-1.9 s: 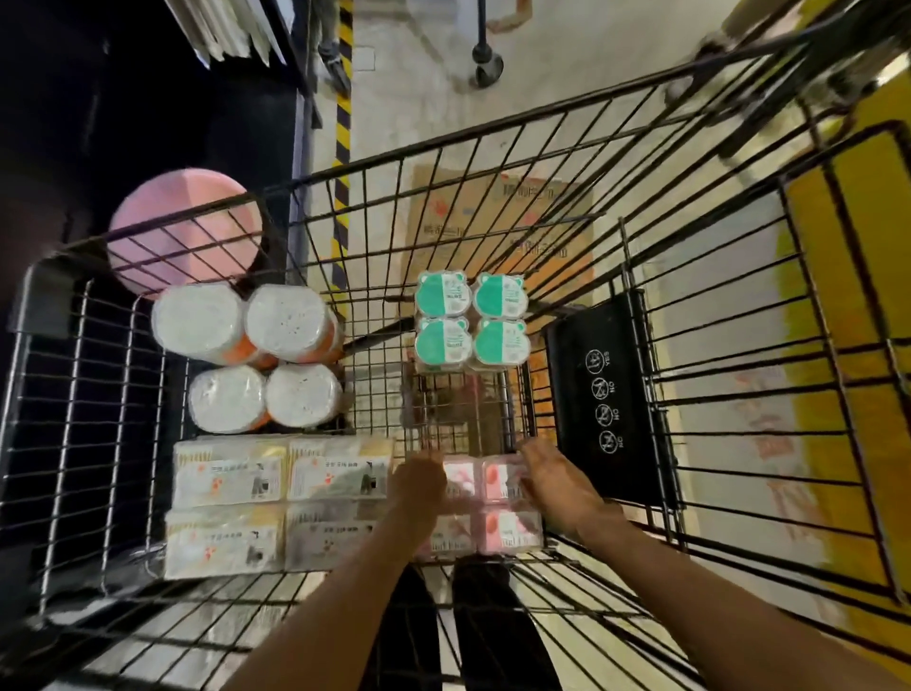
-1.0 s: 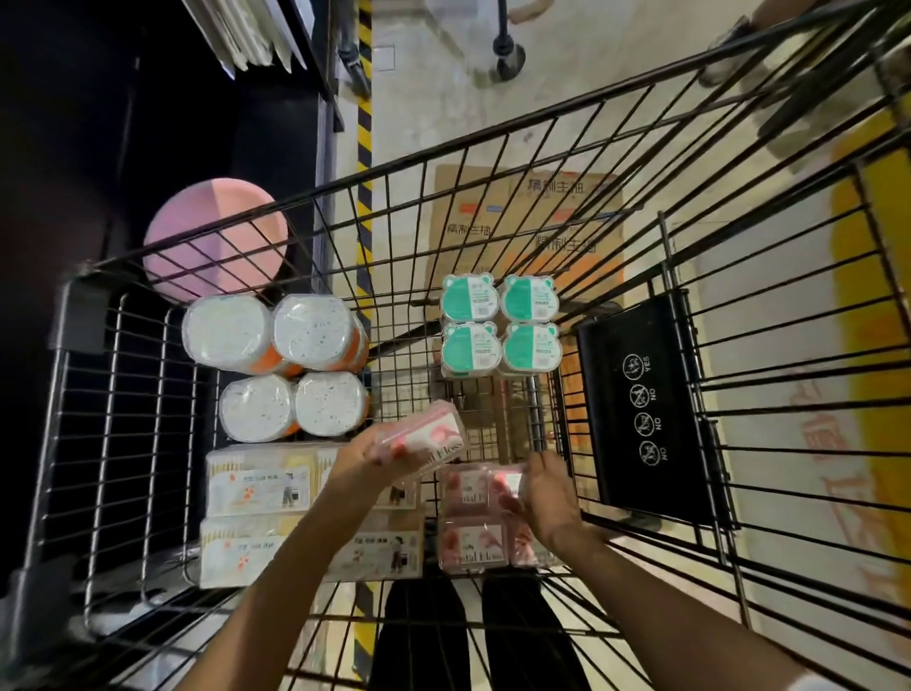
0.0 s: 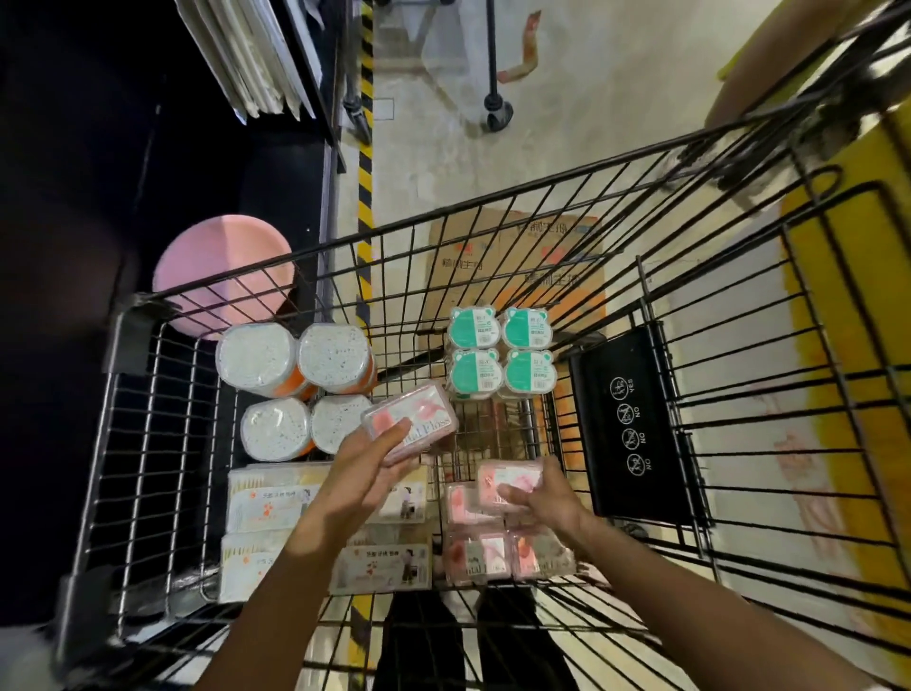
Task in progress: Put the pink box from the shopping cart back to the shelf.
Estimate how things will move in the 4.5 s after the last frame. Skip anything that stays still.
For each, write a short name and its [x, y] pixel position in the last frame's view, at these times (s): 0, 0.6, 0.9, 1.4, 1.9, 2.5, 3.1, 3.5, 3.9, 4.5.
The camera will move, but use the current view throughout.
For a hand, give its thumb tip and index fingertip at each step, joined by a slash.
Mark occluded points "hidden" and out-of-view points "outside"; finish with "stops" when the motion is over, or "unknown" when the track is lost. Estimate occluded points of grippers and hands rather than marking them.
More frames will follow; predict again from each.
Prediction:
pink dental floss box: [410, 422] [271, 432] outside hidden hidden hidden hidden hidden hidden hidden
pink dental floss box: [510, 483] [477, 453] outside hidden hidden hidden hidden hidden hidden hidden
left hand: [410, 427]/[411, 413] [280, 502]/[271, 414] outside unknown
right hand: [504, 497]/[524, 474] [454, 453]/[476, 392] outside/[377, 503] unknown

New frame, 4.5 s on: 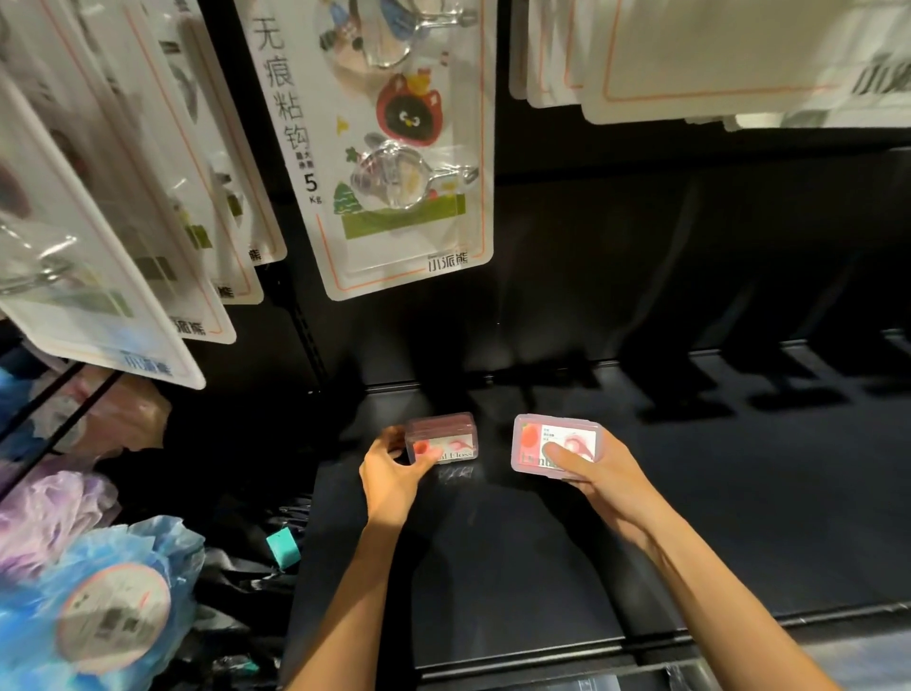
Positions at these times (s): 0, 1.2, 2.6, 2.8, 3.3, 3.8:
pink dental floss box: [557, 447] [526, 439] [527, 433] [527, 433] hidden hidden
left hand: [439, 452]/[415, 433] [496, 575]/[490, 545] [778, 613]/[752, 573] outside unknown
right hand: [546, 453]/[548, 428] [532, 459]/[555, 428] [871, 631]/[841, 598] outside unknown

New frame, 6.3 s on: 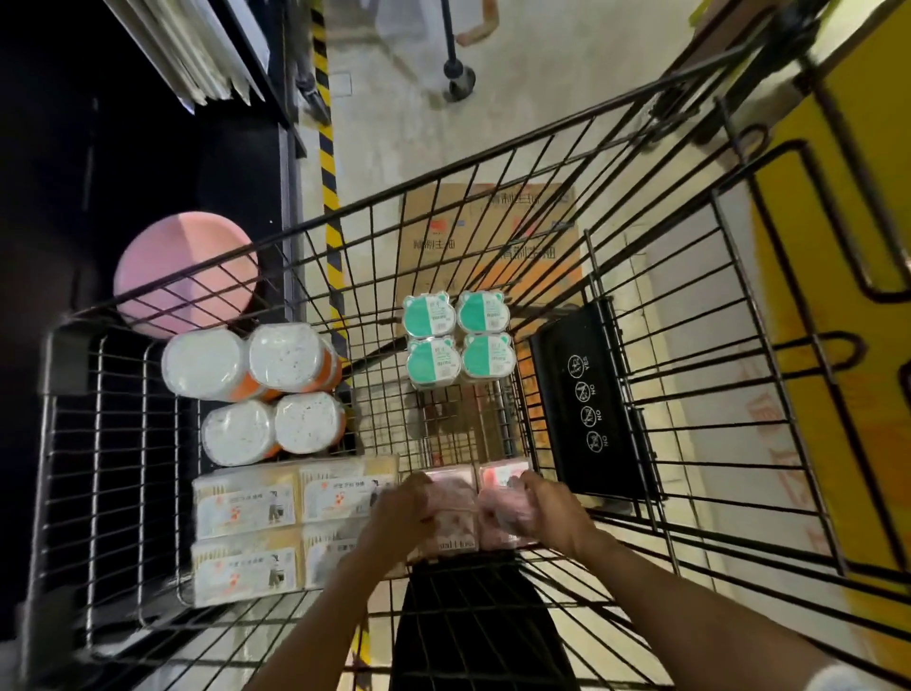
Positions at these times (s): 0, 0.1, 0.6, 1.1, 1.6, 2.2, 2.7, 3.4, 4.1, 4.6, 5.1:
pink dental floss box: [446, 493] [425, 494] [325, 461] outside hidden hidden hidden hidden hidden hidden hidden
pink dental floss box: [507, 506] [500, 494] [462, 445] outside hidden hidden hidden hidden hidden hidden hidden
left hand: [442, 506]/[439, 478] [444, 499]/[457, 497] [320, 461]/[315, 436] outside unknown
right hand: [496, 525]/[512, 495] [498, 522]/[509, 494] [456, 463]/[465, 417] outside/[209, 683] unknown

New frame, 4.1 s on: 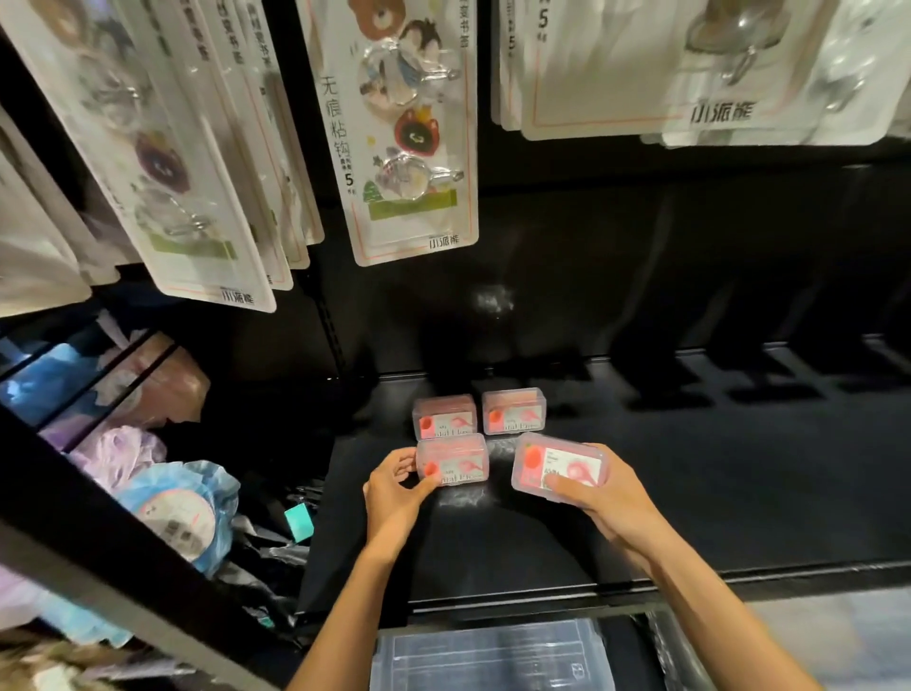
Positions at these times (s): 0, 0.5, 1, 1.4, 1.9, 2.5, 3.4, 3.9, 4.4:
pink dental floss box: [559, 470] [558, 477] [564, 462] [542, 462] [544, 453] [528, 444] [530, 440] hidden hidden
left hand: [441, 475]/[426, 456] [435, 466]/[421, 447] [423, 473]/[413, 450] [504, 573]/[507, 541] [501, 569]/[507, 541] [502, 565]/[507, 538] [550, 539]/[548, 531] outside outside
right hand: [546, 484]/[561, 452] [548, 492]/[563, 462] [551, 477]/[571, 448] [531, 486]/[551, 458] [549, 476]/[566, 447] [534, 459]/[551, 424] [627, 513]/[622, 490] outside outside

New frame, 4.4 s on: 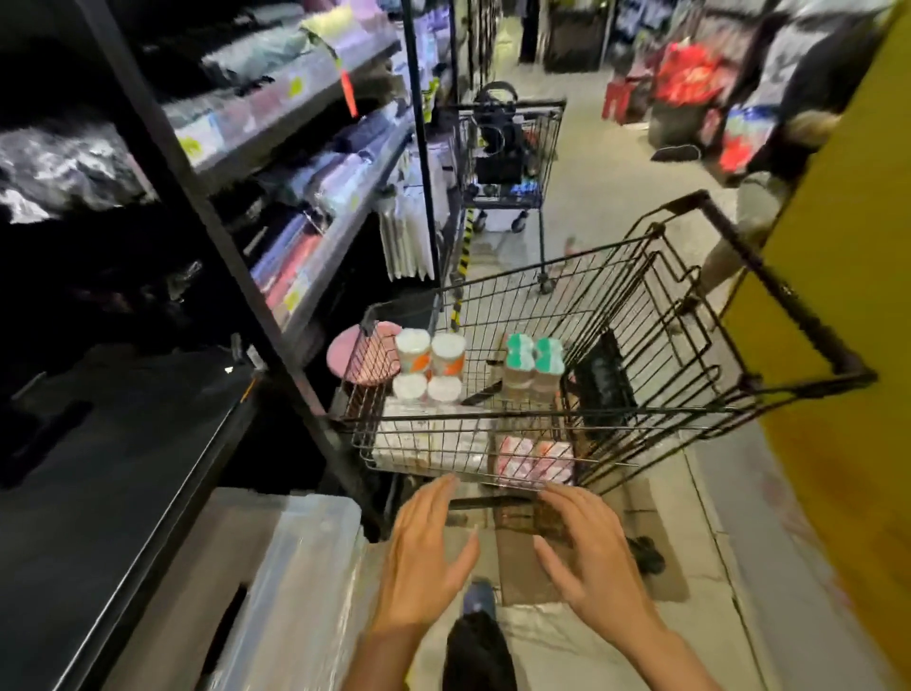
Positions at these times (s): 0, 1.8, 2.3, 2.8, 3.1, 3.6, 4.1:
pink dental floss box: [515, 447] [523, 444] [521, 427] [500, 375] [487, 345] [442, 296] [351, 401]
pink dental floss box: [552, 450] [548, 450] [545, 446] [534, 410] [522, 372] [496, 314] [438, 357]
left hand: [478, 526]/[462, 474] [512, 446]/[506, 433] [518, 433]/[510, 424] [501, 388]/[500, 379] [489, 345]/[480, 351] [458, 310]/[439, 306] [376, 404]/[333, 411]
right hand: [534, 538]/[534, 499] [571, 455]/[561, 440] [545, 457]/[553, 447] [534, 426]/[534, 411] [520, 384]/[519, 377] [492, 328]/[493, 326] [439, 384]/[419, 361]

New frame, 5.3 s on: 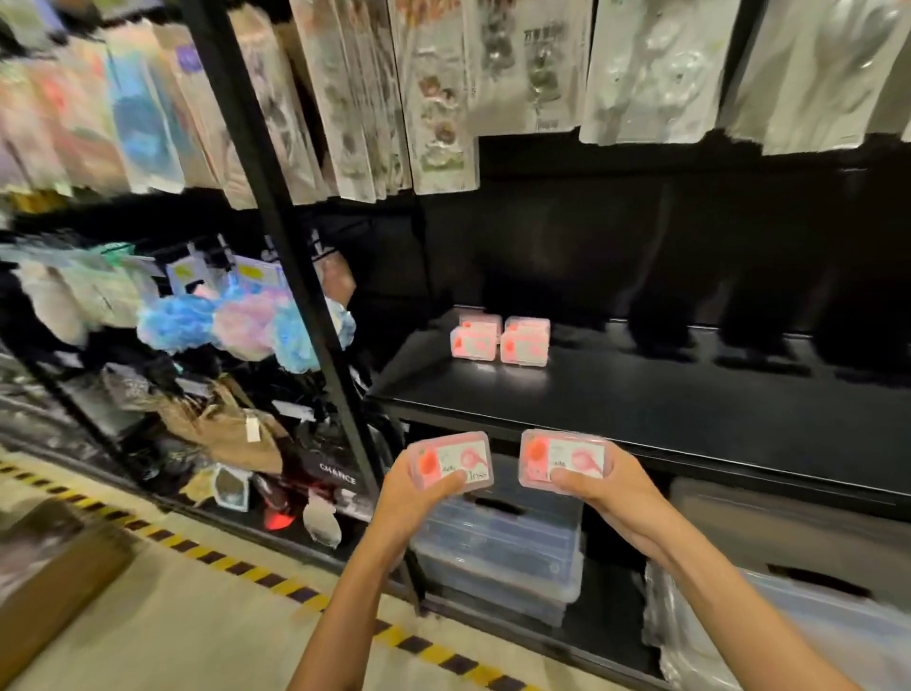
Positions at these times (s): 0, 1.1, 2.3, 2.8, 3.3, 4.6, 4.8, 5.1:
pink dental floss box: [451, 463] [463, 361] stops
pink dental floss box: [564, 462] [519, 361] [521, 366] [522, 372] [526, 378] [515, 365] stops
left hand: [462, 478]/[448, 447] [464, 375]/[455, 353] [437, 360]/[432, 348] [456, 424]/[468, 411] [457, 425]/[469, 410] [455, 424]/[468, 410] [473, 412]/[483, 402] [627, 461]/[644, 442]
right hand: [545, 484]/[556, 446] [509, 373]/[523, 358] [511, 375]/[530, 365] [511, 385]/[533, 371] [528, 394]/[549, 380] [523, 376]/[554, 359] [554, 396]/[562, 386] [662, 484]/[675, 485]

